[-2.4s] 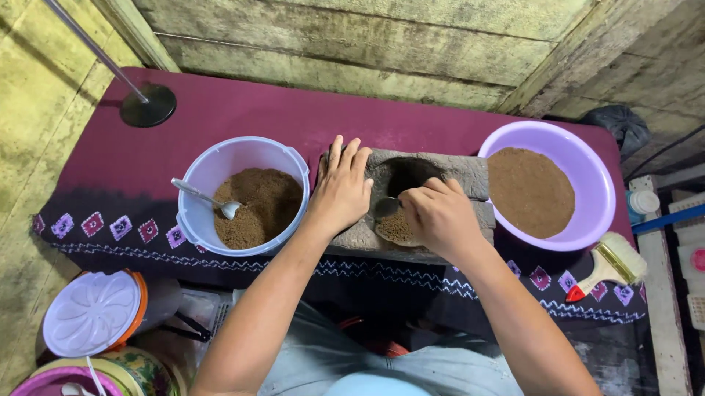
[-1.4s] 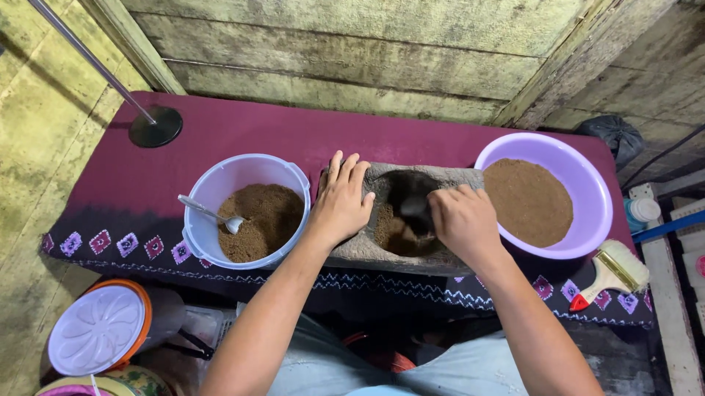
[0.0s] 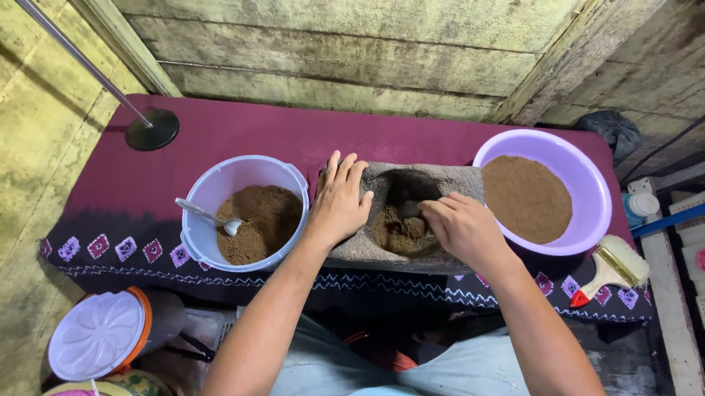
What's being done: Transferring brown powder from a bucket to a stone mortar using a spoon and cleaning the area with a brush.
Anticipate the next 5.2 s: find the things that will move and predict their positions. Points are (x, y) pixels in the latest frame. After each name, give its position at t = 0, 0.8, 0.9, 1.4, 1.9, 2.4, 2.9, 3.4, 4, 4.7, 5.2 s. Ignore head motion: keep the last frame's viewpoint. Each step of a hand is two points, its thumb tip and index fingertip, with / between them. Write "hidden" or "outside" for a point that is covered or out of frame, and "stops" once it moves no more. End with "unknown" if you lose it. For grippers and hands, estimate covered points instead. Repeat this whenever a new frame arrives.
metal spoon: (412, 209) (355, 198) (319, 202) (296, 204) (276, 206) (260, 208) (226, 176) (249, 172) (420, 181) (405, 235) (394, 220)
left hand: (369, 195)/(366, 166) (259, 186)/(278, 176) (228, 193)/(248, 183) (191, 214)/(205, 207) (187, 216)/(200, 208) (189, 212)/(196, 201) (170, 204)/(202, 179) (210, 203)/(244, 170) (352, 175)/(374, 165) (372, 202)/(386, 194) (369, 201)/(385, 196)
right hand: (427, 215)/(422, 213) (391, 176)/(376, 179) (353, 177)/(338, 183) (257, 198)/(263, 195) (245, 220)/(252, 216) (253, 198)/(258, 200) (225, 148)/(228, 159) (250, 142)/(253, 156) (449, 170)/(438, 175) (427, 241)/(421, 235) (418, 219)/(405, 215)

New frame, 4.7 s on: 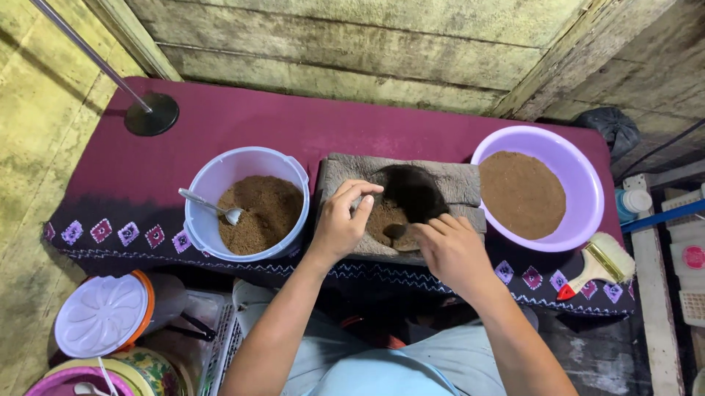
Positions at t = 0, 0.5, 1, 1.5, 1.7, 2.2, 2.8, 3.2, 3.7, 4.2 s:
metal spoon: (401, 230) (391, 215) (410, 215) (415, 232) (403, 207) (405, 210) (405, 183) (275, 190) hidden hidden
left hand: (370, 199)/(383, 191) (367, 198)/(382, 194) (368, 198)/(384, 195) (368, 200)/(383, 197) (367, 200)/(382, 196) (368, 201)/(383, 198) (282, 197)/(296, 183) (207, 204)/(217, 195) (186, 211)/(201, 198) (195, 208)/(207, 200)
right hand: (422, 236)/(416, 230) (413, 215)/(401, 211) (426, 223)/(419, 215) (426, 233)/(414, 236) (407, 212)/(399, 211) (419, 221)/(416, 216) (442, 183)/(429, 183) (295, 186)/(287, 183) (252, 216)/(249, 214) (265, 205)/(274, 207)

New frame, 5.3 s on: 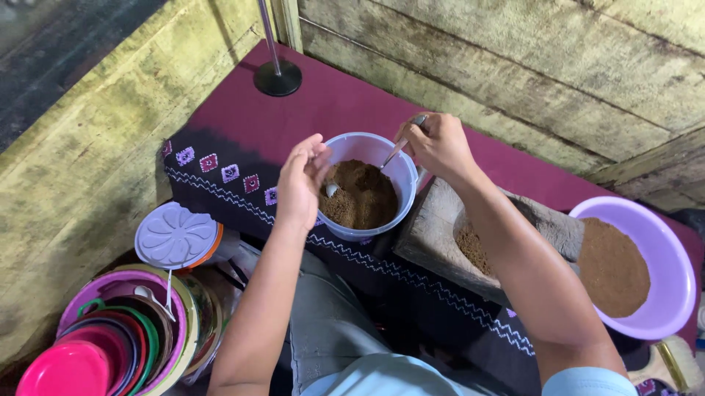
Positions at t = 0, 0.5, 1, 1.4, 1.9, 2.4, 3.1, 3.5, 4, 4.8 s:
metal spoon: (392, 154) (396, 153) (528, 211) (512, 252) (520, 260) (528, 227) (516, 242) (519, 235) (521, 223) (529, 239)
left hand: (306, 151)/(320, 138) (320, 163)/(364, 151) (428, 160)/(453, 149) (513, 166)/(500, 168) (513, 171)/(496, 177) (515, 173)/(499, 179) stops
right hand: (405, 133)/(399, 145) (411, 125)/(411, 146) (564, 185)/(553, 203) (523, 252)/(521, 243) (531, 261)/(526, 262) (531, 237)/(527, 231) (526, 247)/(521, 245) (532, 243)/(522, 241) (523, 242)/(521, 234) (525, 240)/(520, 236)

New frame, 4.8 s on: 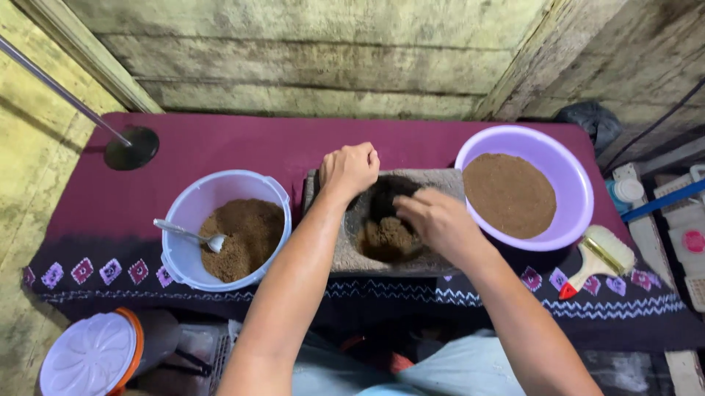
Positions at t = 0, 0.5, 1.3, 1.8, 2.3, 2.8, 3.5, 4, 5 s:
metal spoon: (401, 217) (404, 230) (405, 214) (399, 201) (430, 210) (417, 170) (392, 158) (392, 157) (417, 233)
left hand: (373, 154)/(369, 163) (373, 155)/(368, 164) (374, 155)/(367, 163) (374, 155)/(369, 163) (374, 155)/(369, 163) (381, 142)/(389, 140) (382, 146)/(372, 145) (384, 150)/(371, 153) (379, 153)/(378, 163)
right hand: (405, 216)/(401, 214) (418, 231)/(411, 232) (423, 226)/(424, 230) (408, 221)/(403, 213) (455, 228)/(447, 218) (446, 181)/(444, 167) (400, 162)/(406, 164) (402, 158)/(409, 162) (432, 220)/(431, 223)

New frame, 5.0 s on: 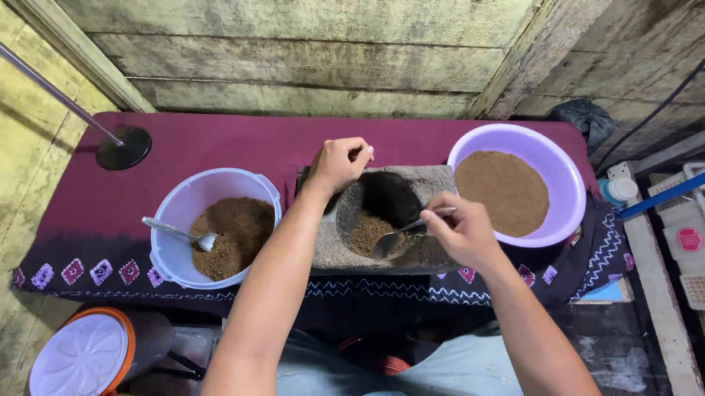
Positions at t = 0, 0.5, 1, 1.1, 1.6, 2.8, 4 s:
metal spoon: (408, 228) (394, 193) (372, 224) (384, 213) (382, 219) (370, 210) hidden
right hand: (423, 215)/(421, 218) (403, 214)/(399, 212) (378, 219)/(374, 222) (380, 217)/(376, 218) (391, 209)/(390, 211) (385, 212)/(380, 212) (387, 212)/(378, 209)

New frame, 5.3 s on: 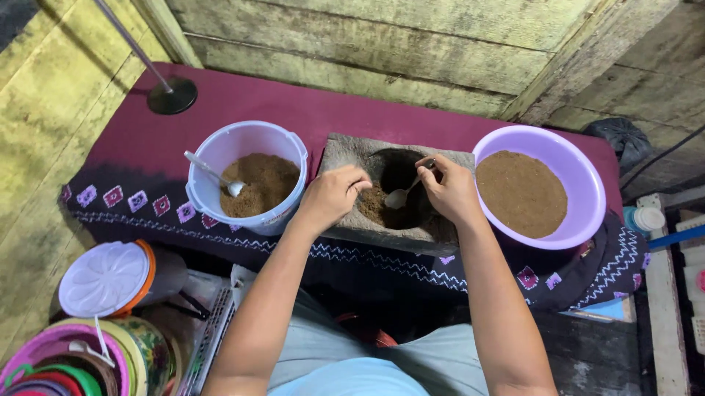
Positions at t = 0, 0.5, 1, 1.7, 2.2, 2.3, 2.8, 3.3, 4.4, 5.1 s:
metal spoon: (410, 188) (410, 184) (407, 184) (399, 181) (367, 166) stops
pale blue plastic bucket of brown powder: (248, 176) (248, 176) (248, 176) (248, 176) (248, 176) (248, 176) (198, 148) (199, 153) stops
left hand: (370, 184)/(364, 190) (361, 183)/(353, 187) (355, 174)/(343, 189) (322, 159)/(330, 155) (176, 179)/(172, 173) (184, 184)/(181, 180) (129, 149)/(131, 147) (136, 151)/(144, 158) (313, 244)/(298, 221) (294, 228)/(275, 215)
right hand: (419, 171)/(417, 164) (428, 171)/(428, 154) (442, 160)/(440, 152) (426, 170)/(417, 162) (324, 160)/(319, 145) (308, 149)/(303, 131) (249, 118)/(245, 105) (245, 130)/(243, 115) (385, 189)/(381, 173) (397, 205)/(395, 200)

